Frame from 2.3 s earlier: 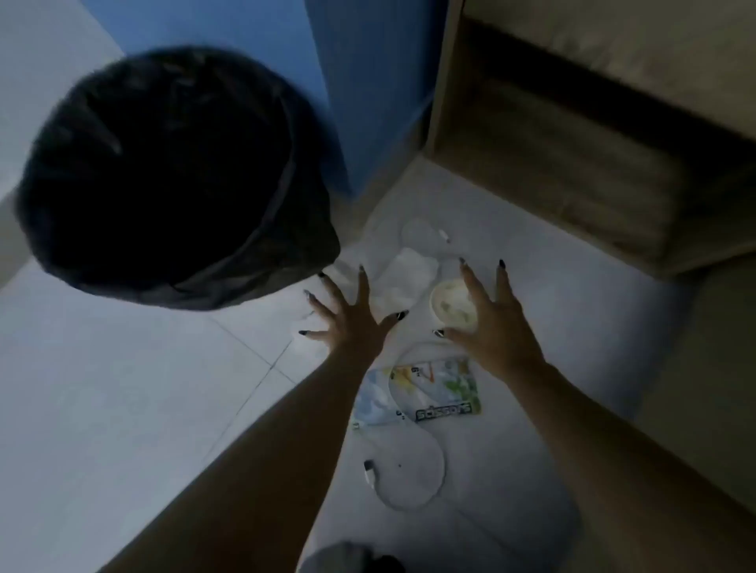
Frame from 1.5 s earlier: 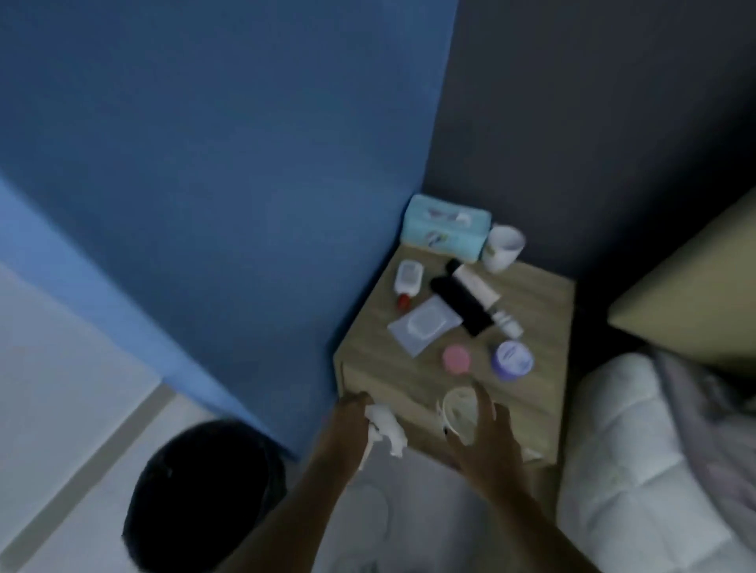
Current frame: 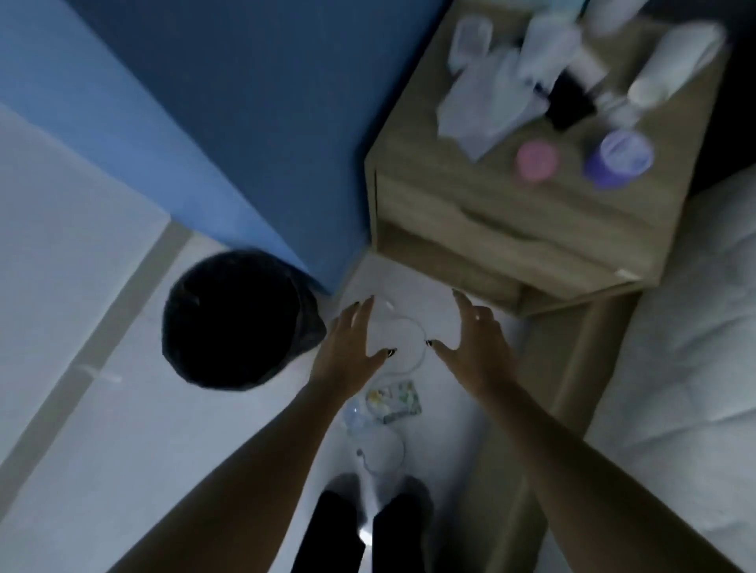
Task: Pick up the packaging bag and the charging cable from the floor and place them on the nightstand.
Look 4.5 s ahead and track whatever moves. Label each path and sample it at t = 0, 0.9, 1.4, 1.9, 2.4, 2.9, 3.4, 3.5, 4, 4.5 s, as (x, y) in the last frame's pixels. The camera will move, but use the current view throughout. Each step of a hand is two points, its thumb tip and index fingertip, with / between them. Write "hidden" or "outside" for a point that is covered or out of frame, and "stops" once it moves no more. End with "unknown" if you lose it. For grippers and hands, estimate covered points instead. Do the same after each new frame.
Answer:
colorful packaging bag: (383, 405) (383, 417) (396, 371) outside outside (514, 24) (506, 57) stops
white charging cable: (404, 372) (390, 387) (463, 294) hidden outside (649, 3) (649, 17) stops
left hand: (393, 349)/(369, 296) (364, 429)/(359, 404) (378, 411)/(366, 396) outside outside (516, 56)/(468, 43) (492, 20)/(470, 22) (487, 0)/(484, 15) (595, 46)/(577, 37) (645, 113)/(617, 95)
right hand: (429, 341)/(457, 289) (404, 388)/(408, 381) (469, 375)/(466, 392) outside outside (636, 54)/(686, 19) outside outside (618, 81)/(626, 53) (669, 116)/(674, 82)

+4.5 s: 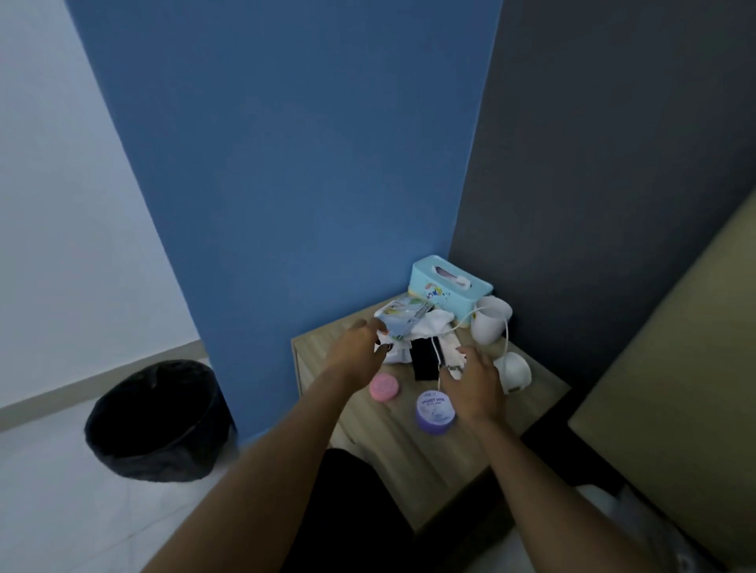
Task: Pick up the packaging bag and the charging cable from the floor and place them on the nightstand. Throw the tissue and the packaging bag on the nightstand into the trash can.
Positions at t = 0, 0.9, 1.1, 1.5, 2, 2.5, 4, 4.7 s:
crumpled white tissue: (433, 323) (433, 323) (447, 315) (446, 317) (452, 268) (354, 261) (161, 423) hidden
white paper cup: (512, 372) (512, 372) (495, 372) (501, 374) (532, 310) (431, 279) (176, 419) (180, 431)
left hand: (390, 344)/(385, 330) (439, 311)/(437, 298) (446, 321)/(440, 299) (437, 321)/(437, 312) (442, 264)/(449, 263) (345, 245)/(353, 244) (153, 420)/(138, 409) (255, 337)/(251, 327)
right hand: (441, 368)/(455, 352) (512, 347)/(536, 340) (508, 347)/(526, 348) (516, 349)/(522, 359) (522, 302)/(529, 305) (418, 275)/(427, 274) (168, 404)/(171, 402) (281, 340)/(288, 336)

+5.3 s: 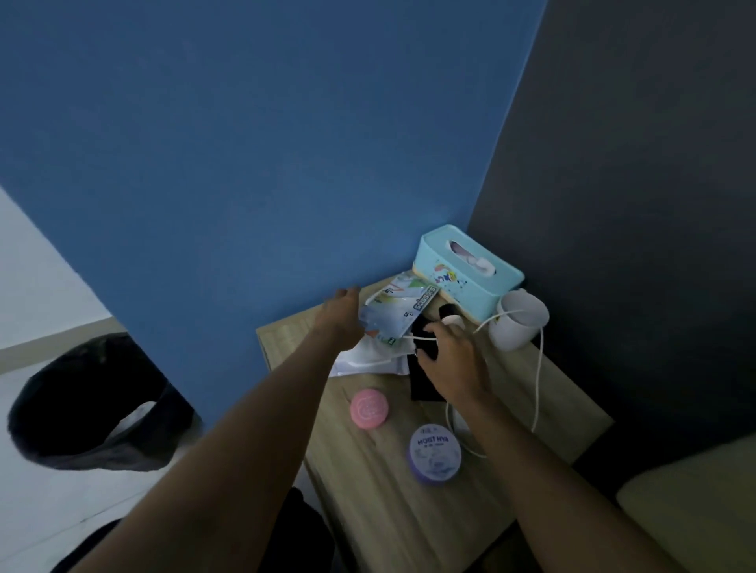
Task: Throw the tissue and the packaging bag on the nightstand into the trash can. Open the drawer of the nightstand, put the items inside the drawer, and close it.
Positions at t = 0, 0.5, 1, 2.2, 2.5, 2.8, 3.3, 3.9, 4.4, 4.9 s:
white tissue sheet: (367, 353) (367, 353) (375, 339) (16, 410) outside outside (110, 412) (107, 424) stops
colorful packaging bag: (398, 306) (398, 306) (401, 301) (192, 341) (70, 378) (77, 364) hidden hidden hidden hidden
left hand: (353, 325)/(354, 288) (354, 335)/(352, 326) (337, 325)/(339, 328) outside outside outside (69, 404)/(72, 394) (43, 414)/(38, 401) (87, 526)/(80, 488) (224, 454)/(209, 415)
right hand: (420, 351)/(426, 332) (382, 344)/(385, 318) (409, 333)/(397, 302) (187, 365)/(181, 358) (38, 380)/(40, 374) (63, 355)/(58, 350) (113, 382)/(113, 370) (116, 401)/(117, 381) (247, 481)/(245, 457) (354, 465)/(366, 433)

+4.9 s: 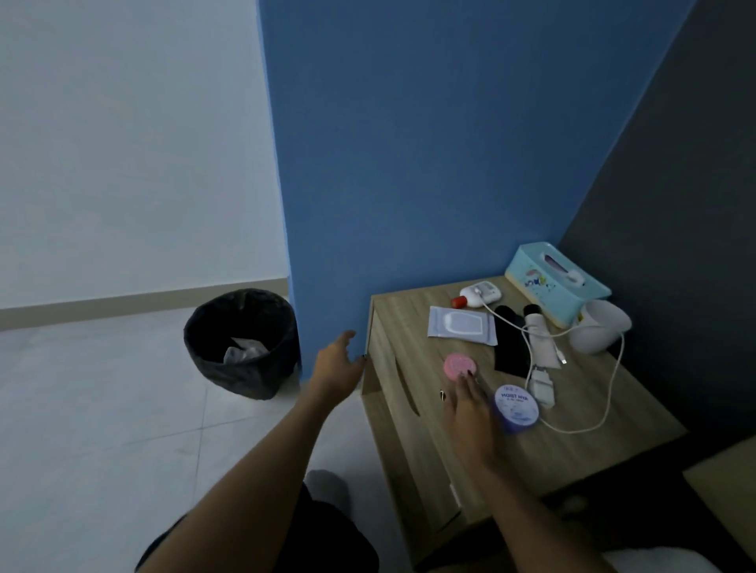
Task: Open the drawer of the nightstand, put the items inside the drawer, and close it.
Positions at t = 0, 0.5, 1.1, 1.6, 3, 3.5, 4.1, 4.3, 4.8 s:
wooden drawer: (404, 396) (404, 396) (407, 403) (388, 416) (346, 423) (353, 424) (350, 434) (350, 434) (339, 432)
round purple jar: (515, 408) (515, 408) (515, 408) (515, 408) (515, 408) (501, 399) (374, 357) (344, 363) (323, 363)
left hand: (364, 356)/(353, 333) (402, 381)/(377, 356) (409, 391)/(390, 361) (390, 395)/(368, 343) (319, 343)/(291, 319) (320, 348)/(303, 328) (309, 353)/(292, 331) stops
right hand: (448, 396)/(459, 378) (449, 403)/(462, 390) (453, 407)/(466, 393) (454, 407)/(466, 395) (475, 382)/(489, 360) (486, 400)/(503, 379) (361, 364)/(379, 331) (332, 377)/(342, 342) (318, 367)/(332, 348)

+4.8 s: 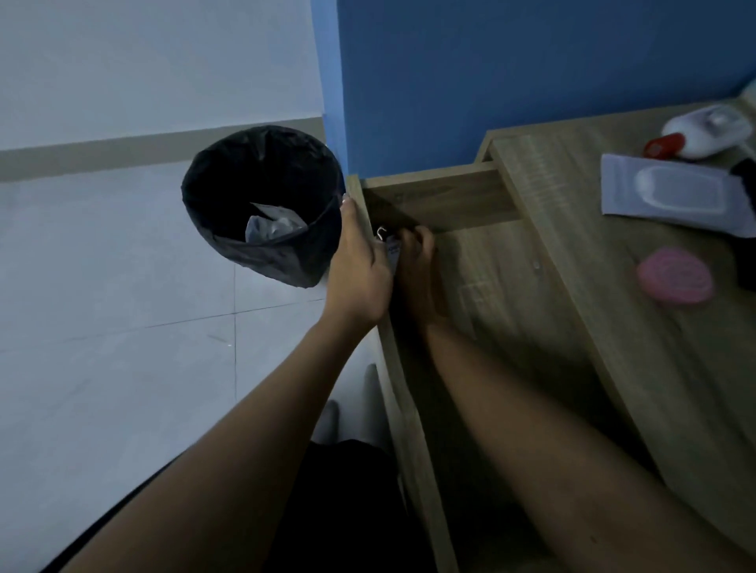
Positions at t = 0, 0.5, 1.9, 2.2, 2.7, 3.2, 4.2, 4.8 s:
wooden drawer: (439, 384) (437, 373) (463, 379) (454, 383) (450, 376) (452, 368) (457, 356) (462, 359)
small round pink tin: (676, 276) (676, 276) (454, 245) (437, 254) stops
lavender wet wipes pack: (679, 193) (679, 193) (679, 193) (679, 193) (679, 193) (679, 193) (640, 186) (453, 279)
right hand: (383, 257)/(403, 227) (427, 236)/(450, 181) (453, 259)/(465, 223) (434, 267)/(442, 236) (431, 240)/(447, 199) (644, 222)/(661, 160) (615, 208)/(650, 173) (419, 307)/(474, 250)

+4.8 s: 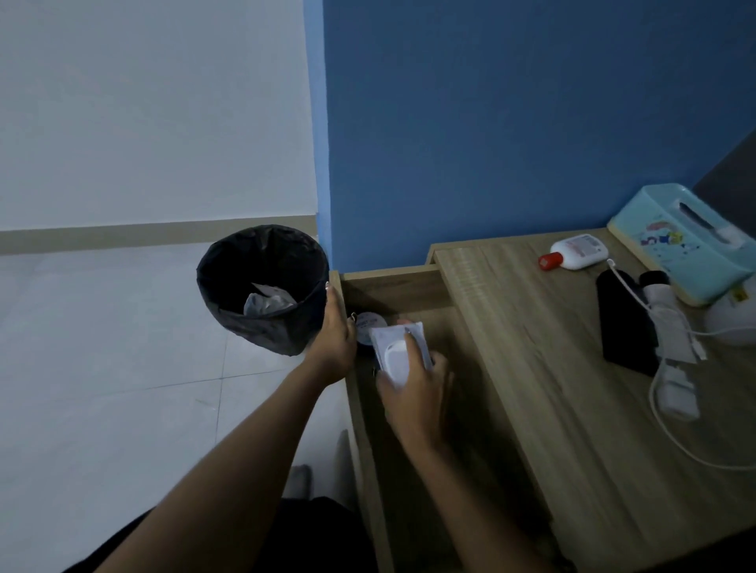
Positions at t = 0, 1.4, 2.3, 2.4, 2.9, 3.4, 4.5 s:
wooden drawer: (413, 419) (396, 431) (404, 418) stops
lavender wet wipes pack: (400, 352) (393, 394) stops
black pouch: (626, 323) (626, 323) (613, 310) (609, 307) (564, 321) (426, 335) (426, 387)
left hand: (354, 317)/(327, 284) (345, 324)/(317, 291) (511, 361)/(490, 304) (511, 360)/(489, 304) (484, 330)/(468, 288) (354, 336)/(350, 293) (346, 344)/(336, 299)
right hand: (375, 372)/(416, 331) (374, 372)/(402, 335) (608, 336)/(653, 324) (611, 337)/(655, 319) (584, 340)/(606, 345) (436, 373)/(477, 336) (433, 372)/(434, 352)

